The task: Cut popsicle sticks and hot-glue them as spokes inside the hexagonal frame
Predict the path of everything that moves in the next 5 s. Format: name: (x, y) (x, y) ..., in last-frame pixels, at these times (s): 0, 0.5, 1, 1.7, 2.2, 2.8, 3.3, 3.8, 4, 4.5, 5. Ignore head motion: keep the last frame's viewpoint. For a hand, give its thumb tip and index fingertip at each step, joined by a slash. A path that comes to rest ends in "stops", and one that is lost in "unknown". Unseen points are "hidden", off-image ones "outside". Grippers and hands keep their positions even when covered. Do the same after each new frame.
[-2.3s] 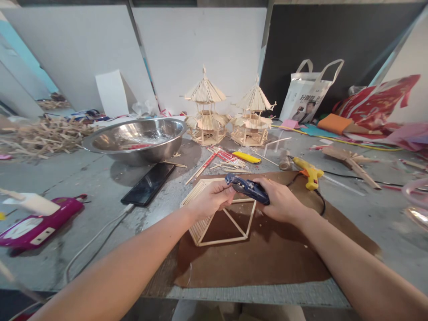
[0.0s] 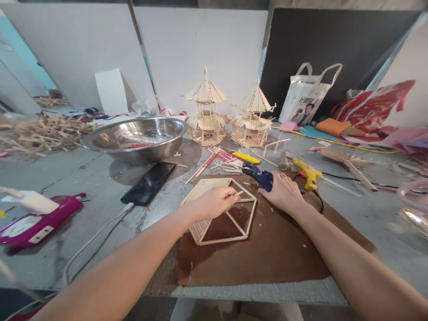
blue cutting pliers: (263, 179) (264, 180) (262, 183) (261, 186) (261, 187) (262, 187) (262, 187) (263, 183) (265, 182) (271, 163) (276, 166)
thin wooden stick: (237, 193) (239, 201) (239, 223) (230, 236) (229, 235) (228, 238) (226, 240) (225, 240) (224, 235) (235, 186) (233, 181)
left hand: (240, 198)/(237, 206) (241, 205)/(235, 212) (239, 224)/(234, 224) (237, 237)/(231, 239) (235, 239)/(232, 237) (234, 241)/(232, 240) (233, 242)/(231, 242) (232, 242)/(230, 243) (236, 234)/(233, 235) (235, 189)/(234, 193) (235, 186)/(235, 191)
right hand: (260, 189)/(270, 176) (260, 190)/(271, 176) (258, 189)/(260, 176) (257, 193)/(256, 183) (257, 193)/(256, 184) (257, 194)/(256, 184) (257, 194)/(256, 185) (264, 190)/(264, 182) (266, 190)/(271, 186) (269, 176)/(272, 171) (269, 184)/(269, 177)

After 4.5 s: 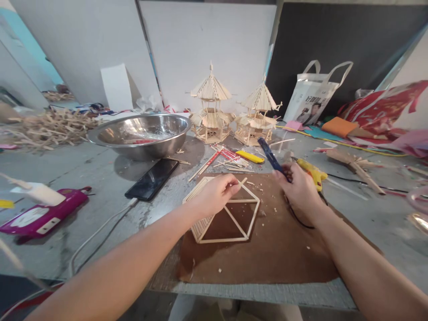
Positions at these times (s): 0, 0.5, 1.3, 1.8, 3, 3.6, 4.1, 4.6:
blue cutting pliers: (276, 162) (282, 165) (272, 174) (259, 184) (256, 184) (253, 184) stops
right hand: (274, 175)/(277, 171) (274, 184)/(274, 176) (272, 189)/(269, 174) (267, 198)/(259, 179) (264, 197)/(260, 184) (263, 196)/(261, 187) (261, 197)/(255, 181) (261, 196)/(260, 187)

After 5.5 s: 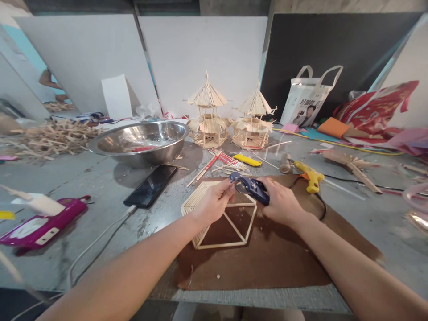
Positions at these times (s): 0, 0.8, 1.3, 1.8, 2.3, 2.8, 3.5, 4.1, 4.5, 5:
blue cutting pliers: (252, 188) (251, 190) (251, 190) (252, 189) (256, 180) (261, 183) (258, 185) stops
thin wooden stick: (233, 185) (233, 186) (232, 187) (232, 187) (237, 186) (236, 214) (234, 237) (225, 245) stops
left hand: (235, 188)/(233, 200) (234, 189)/(233, 202) (235, 190)/(234, 202) (236, 188)/(232, 201) (238, 188)/(237, 195) (236, 216)/(233, 217) (239, 242)/(235, 241) (238, 248)/(233, 245) (236, 249)/(231, 247) (240, 246)/(237, 244)
right hand: (261, 202)/(254, 183) (260, 203)/(253, 186) (260, 203)/(254, 185) (260, 202)/(256, 190) (262, 193)/(263, 187) (256, 192)/(267, 179) (259, 189)/(265, 182) (259, 192)/(264, 186) stops

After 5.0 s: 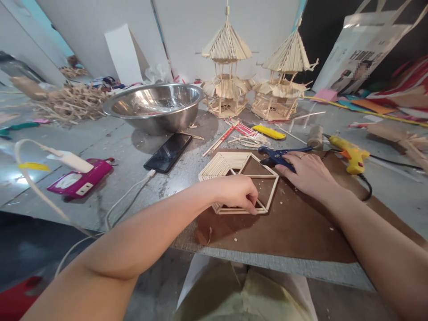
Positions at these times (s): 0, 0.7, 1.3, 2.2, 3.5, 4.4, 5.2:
blue cutting pliers: (279, 159) (278, 158) (279, 157) (278, 157) (307, 137) (281, 156) (280, 157)
thin wooden stick: (241, 210) (243, 209) (244, 208) (243, 205) (252, 161) (254, 162) (254, 166)
left hand: (255, 214)/(251, 212) (257, 213)/(254, 211) (245, 209)/(252, 212) (243, 206)/(250, 207) (260, 156)/(259, 163) (260, 162)/(260, 165) (262, 165)/(258, 171)
right hand: (278, 166)/(281, 161) (270, 193)/(268, 195) (284, 166)/(285, 163) (286, 163)/(287, 160) (295, 160)/(292, 150) (282, 169)/(283, 148) (283, 168)/(285, 150)

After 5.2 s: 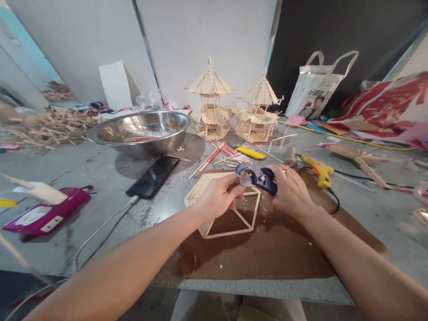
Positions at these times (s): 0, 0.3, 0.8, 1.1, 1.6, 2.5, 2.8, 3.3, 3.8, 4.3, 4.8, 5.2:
blue cutting pliers: (261, 178) (262, 179) (261, 178) (260, 178) (258, 179) (258, 178) (269, 169) (265, 179) (271, 178) (272, 168) (262, 176) (261, 176)
thin wooden stick: (237, 189) (238, 189) (237, 194) (236, 197) (233, 198) (234, 197) (239, 188) (239, 180) (245, 183) (245, 185) (242, 185) (241, 185)
left hand: (244, 188)/(242, 194) (246, 187)/(244, 192) (247, 187)/(243, 193) (246, 187)/(244, 191) (244, 187)/(243, 193) (245, 187)/(242, 194) (245, 185)/(243, 192) (245, 182)/(241, 183) (243, 186)/(241, 189) (243, 193)/(243, 197) (244, 190)/(240, 193) (244, 191)/(240, 194)
right hand: (265, 189)/(266, 172) (267, 188)/(266, 174) (268, 188)/(268, 176) (265, 188)/(266, 176) (266, 190)/(263, 177) (265, 190)/(265, 179) (270, 182)/(271, 175) (261, 191)/(259, 185) (263, 190)/(259, 180) (270, 184)/(270, 164) (270, 188)/(265, 170) (270, 188)/(265, 172)

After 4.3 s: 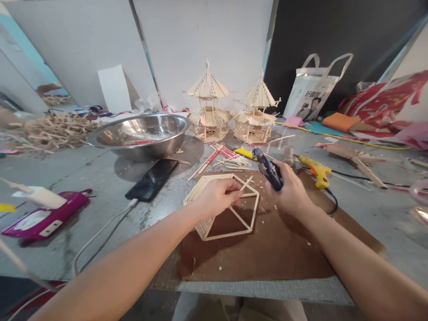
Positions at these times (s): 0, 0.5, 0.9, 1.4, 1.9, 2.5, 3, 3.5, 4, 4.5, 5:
blue cutting pliers: (270, 169) (260, 177) (260, 177) (261, 178) (259, 178) (256, 179) (259, 178) (267, 175) (265, 180) stops
thin wooden stick: (243, 186) (240, 187) (240, 187) (239, 192) (237, 196) (236, 195) (239, 196) (241, 208) (237, 219) (236, 227) (229, 230)
left hand: (242, 194)/(241, 199) (242, 192)/(238, 195) (243, 192)/(239, 195) (245, 193)/(240, 196) (245, 195)/(240, 195) (245, 195)/(239, 196) (247, 198)/(241, 198) (237, 212)/(236, 213) (232, 225)/(236, 224) (230, 233)/(233, 233) (232, 235)/(233, 237)
right hand: (269, 185)/(268, 166) (269, 189)/(264, 171) (269, 189)/(264, 173) (269, 187)/(267, 175) (264, 189)/(265, 176) (263, 189)/(262, 177) (266, 187)/(266, 177) (262, 185)/(274, 174) (260, 186)/(271, 176) (251, 219)/(248, 219) (249, 225)/(249, 229)

